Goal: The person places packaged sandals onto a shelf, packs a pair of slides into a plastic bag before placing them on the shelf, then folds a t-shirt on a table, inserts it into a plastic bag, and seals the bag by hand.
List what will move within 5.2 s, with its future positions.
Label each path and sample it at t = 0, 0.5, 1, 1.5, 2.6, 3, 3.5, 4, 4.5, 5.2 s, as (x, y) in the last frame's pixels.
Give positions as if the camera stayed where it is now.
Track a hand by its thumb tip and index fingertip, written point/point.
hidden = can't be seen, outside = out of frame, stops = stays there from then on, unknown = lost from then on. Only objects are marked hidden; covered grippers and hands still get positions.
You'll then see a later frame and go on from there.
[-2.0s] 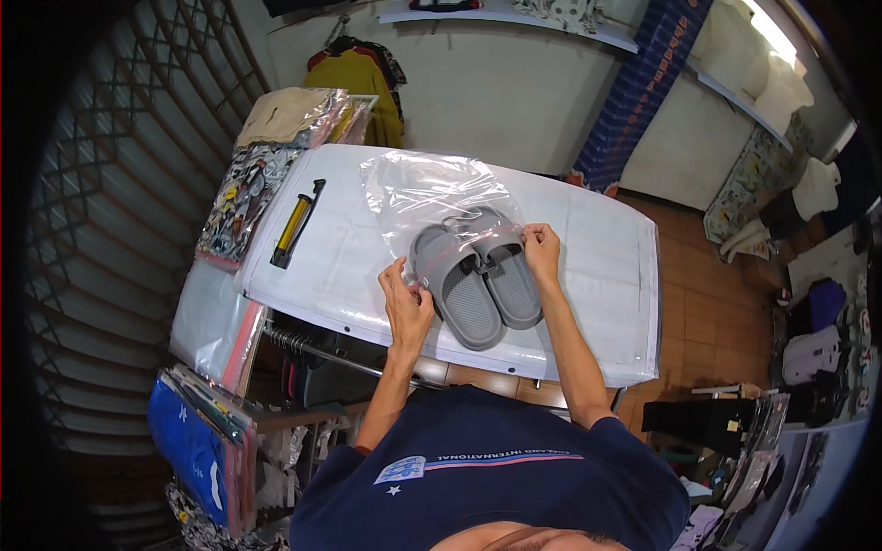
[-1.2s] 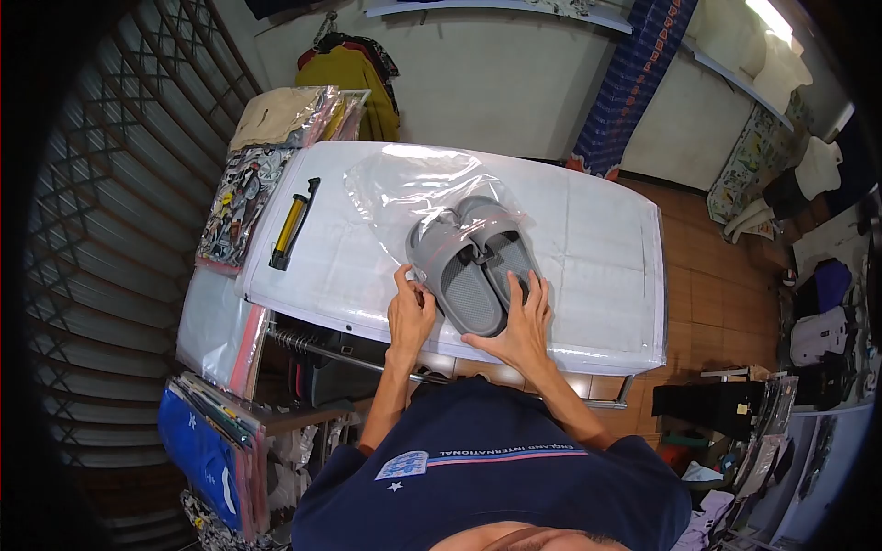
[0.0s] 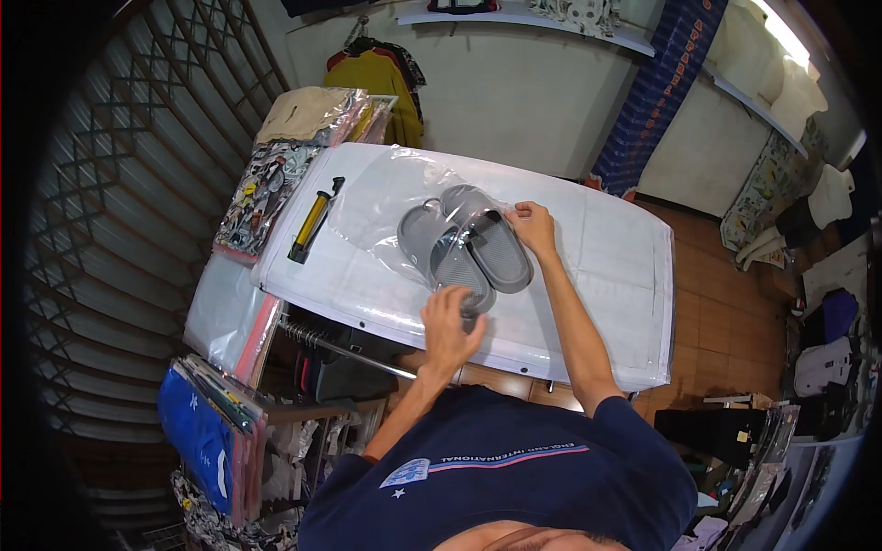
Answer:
pair of gray slides: (464, 248) (462, 242) (465, 221) (465, 227) (417, 202) (412, 202) (416, 202) (437, 212) (454, 233) (454, 233)
clear plastic zip bag: (422, 218) (430, 215) (468, 207) (469, 210) (426, 218) (422, 221) (425, 223) (438, 235) (447, 234) (456, 251)
left hand: (477, 315)/(465, 290) (510, 294)/(499, 275) (493, 272)/(484, 253) (426, 268)/(406, 252) (404, 300)/(388, 286) (397, 305)/(376, 293) (459, 282)/(446, 261) (475, 264)/(453, 236) (428, 313)/(425, 298) (393, 325)/(387, 323)
right hand: (512, 209)/(519, 205) (513, 229)/(519, 230) (525, 256)/(528, 261) (467, 298)/(472, 269) (422, 258)/(421, 232) (428, 269)/(427, 239) (489, 260)/(503, 261) (504, 298)/(505, 307) (499, 300)/(504, 306) (535, 302)/(531, 311)

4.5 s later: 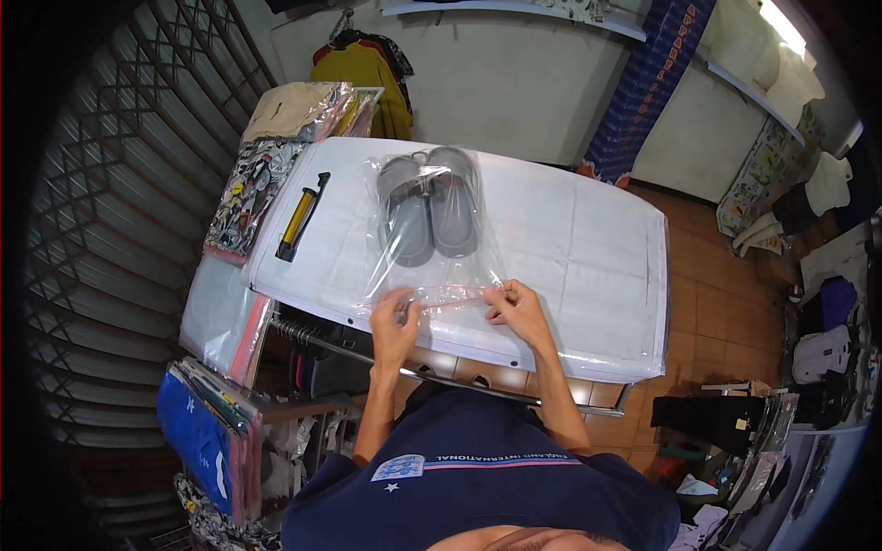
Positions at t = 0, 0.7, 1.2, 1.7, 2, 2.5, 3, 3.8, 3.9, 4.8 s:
pair of gray slides: (429, 205) (429, 205) (429, 205) (429, 205) (429, 205) (429, 205) (432, 250) stops
clear plastic zip bag: (431, 227) (441, 243) (444, 247) (445, 249) (445, 250) (447, 252) (442, 267) (434, 282) stops
left hand: (415, 308)/(412, 293) (380, 321)/(375, 319) (384, 328)/(372, 324) (387, 331)/(376, 330) (388, 330)/(376, 329) (393, 328)/(377, 324) (378, 334)/(365, 327) (375, 338)/(360, 327) (374, 337)/(361, 326) (380, 335)/(383, 334)
right hand: (486, 292)/(492, 298) (524, 293)/(520, 303) (530, 296)/(525, 305) (534, 299)/(528, 307) (533, 299)/(528, 306) (524, 301)/(522, 314) (509, 335)/(505, 345) (487, 354)/(479, 360) (488, 354)/(482, 357) (500, 362)/(494, 367)

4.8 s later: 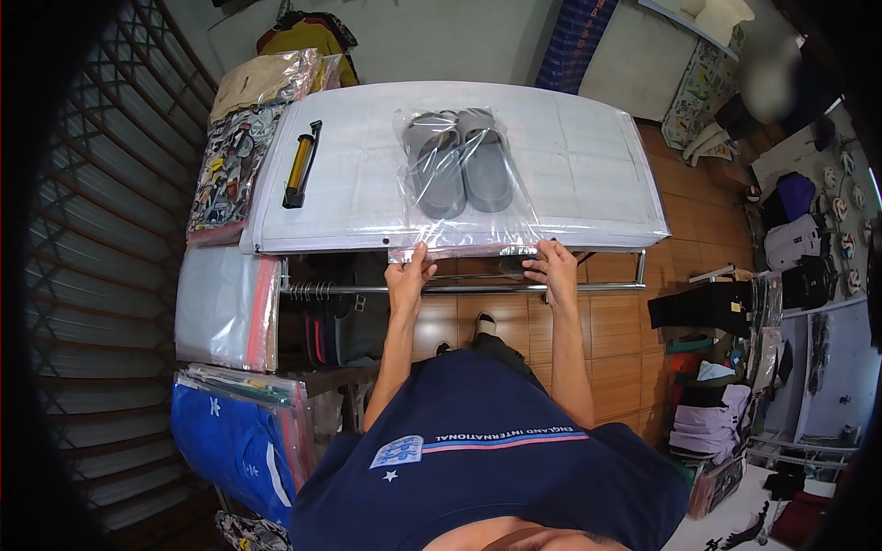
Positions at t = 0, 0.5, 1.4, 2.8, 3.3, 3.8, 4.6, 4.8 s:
left hand: (421, 246)/(421, 248) (425, 244)/(430, 250) (428, 246)/(432, 252) (453, 245)/(455, 252) (461, 244)/(463, 249) (468, 242)/(471, 249) (482, 247)/(482, 254) (477, 262)/(481, 274)

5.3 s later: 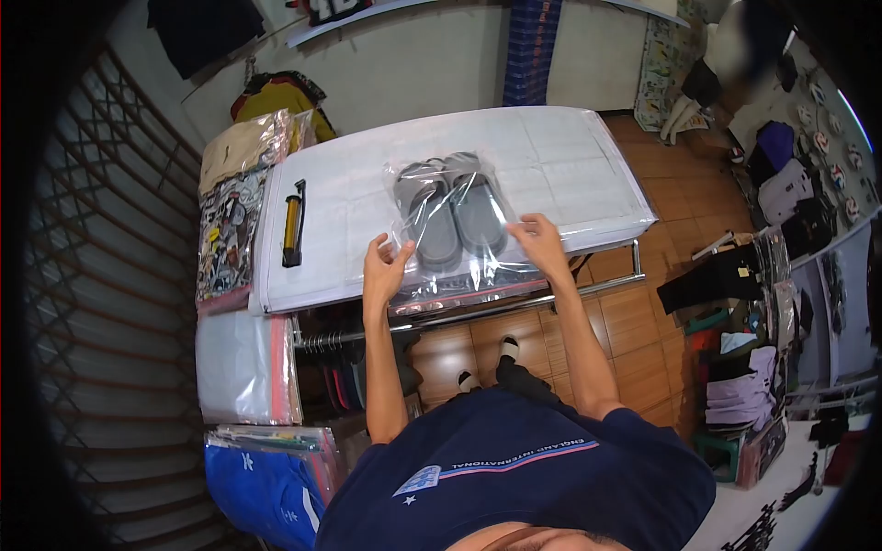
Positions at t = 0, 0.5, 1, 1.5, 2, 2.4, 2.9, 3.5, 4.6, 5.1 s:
pair of gray slides: (449, 208) (529, 238) (691, 311) (716, 321) (743, 279) (721, 245) (717, 172) (729, 179) (772, 215) (781, 252)
clear plastic zip bag: (455, 229) (497, 264) (623, 328) (649, 342) (685, 307) (669, 275) (676, 197) (697, 206) (748, 232) (760, 267)
left hand: (409, 245)/(391, 238) (517, 284)/(501, 256) (680, 330)/(678, 312) (714, 320)/(711, 313) (746, 269)/(744, 264) (730, 236)/(725, 229) (732, 169)/(730, 162) (741, 158)/(739, 158) (788, 181)/(786, 182) (803, 208)/(801, 210)
right hand: (509, 226)/(521, 222) (566, 289)/(569, 271) (695, 360)/(702, 351) (722, 358)/(728, 355) (754, 307)/(760, 307) (744, 265)/(747, 266) (749, 191)/(752, 190) (758, 183)/(760, 186) (796, 202)/(796, 207) (807, 227)/(806, 233)

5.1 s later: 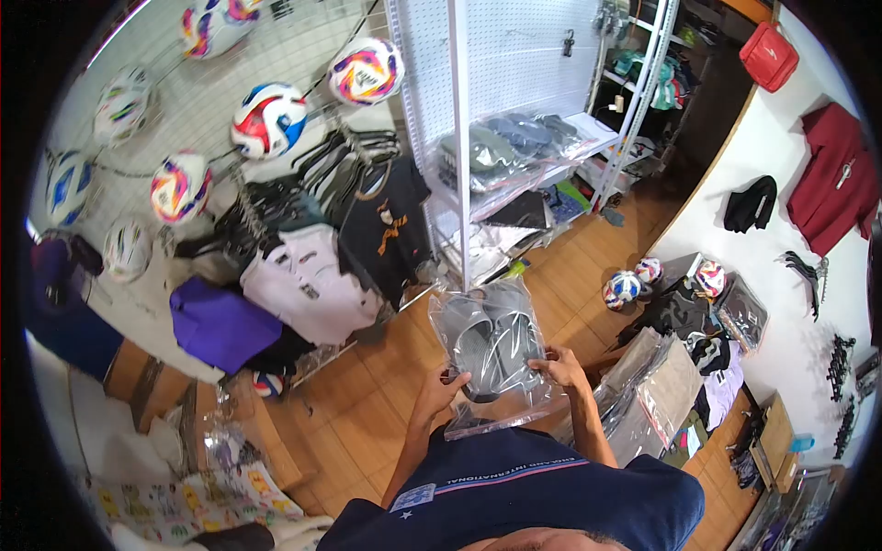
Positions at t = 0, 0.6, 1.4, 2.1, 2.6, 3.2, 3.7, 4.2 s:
pair of gray slides: (491, 342) (518, 285) (501, 204) (476, 190) (475, 184) (498, 171) (498, 171) hidden
clear plastic zip bag: (493, 355) (515, 298) (497, 210) (469, 193) (468, 187) (491, 173) (491, 173) hidden
left hand: (469, 375)/(463, 368) (482, 263)/(473, 252) (481, 137)/(479, 132) (482, 129)/(475, 127) (495, 142)/(485, 136) (453, 335)/(455, 337) (467, 402)/(475, 399) (358, 415)/(369, 410)
right hand: (530, 365)/(534, 357) (536, 276)/(544, 274) (521, 154)/(524, 161) (497, 145)/(495, 153) (501, 142)/(500, 154) (498, 258)/(502, 265) (488, 269)/(491, 267) unknown

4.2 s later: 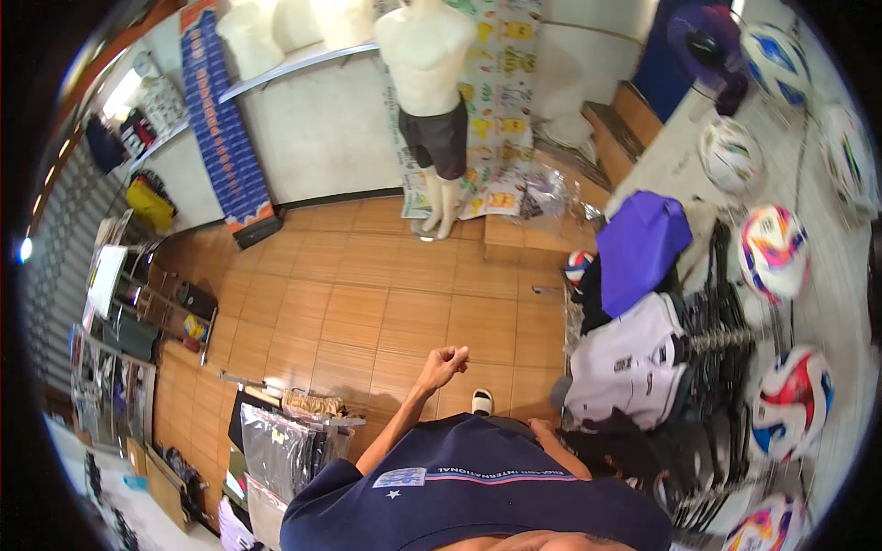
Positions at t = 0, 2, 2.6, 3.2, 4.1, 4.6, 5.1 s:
left hand: (466, 351)/(464, 361) (204, 115)/(197, 115) (178, 212)/(181, 214) (190, 309)/(197, 314) (263, 365)/(269, 363) (189, 420)/(189, 418) (240, 405)/(241, 401)

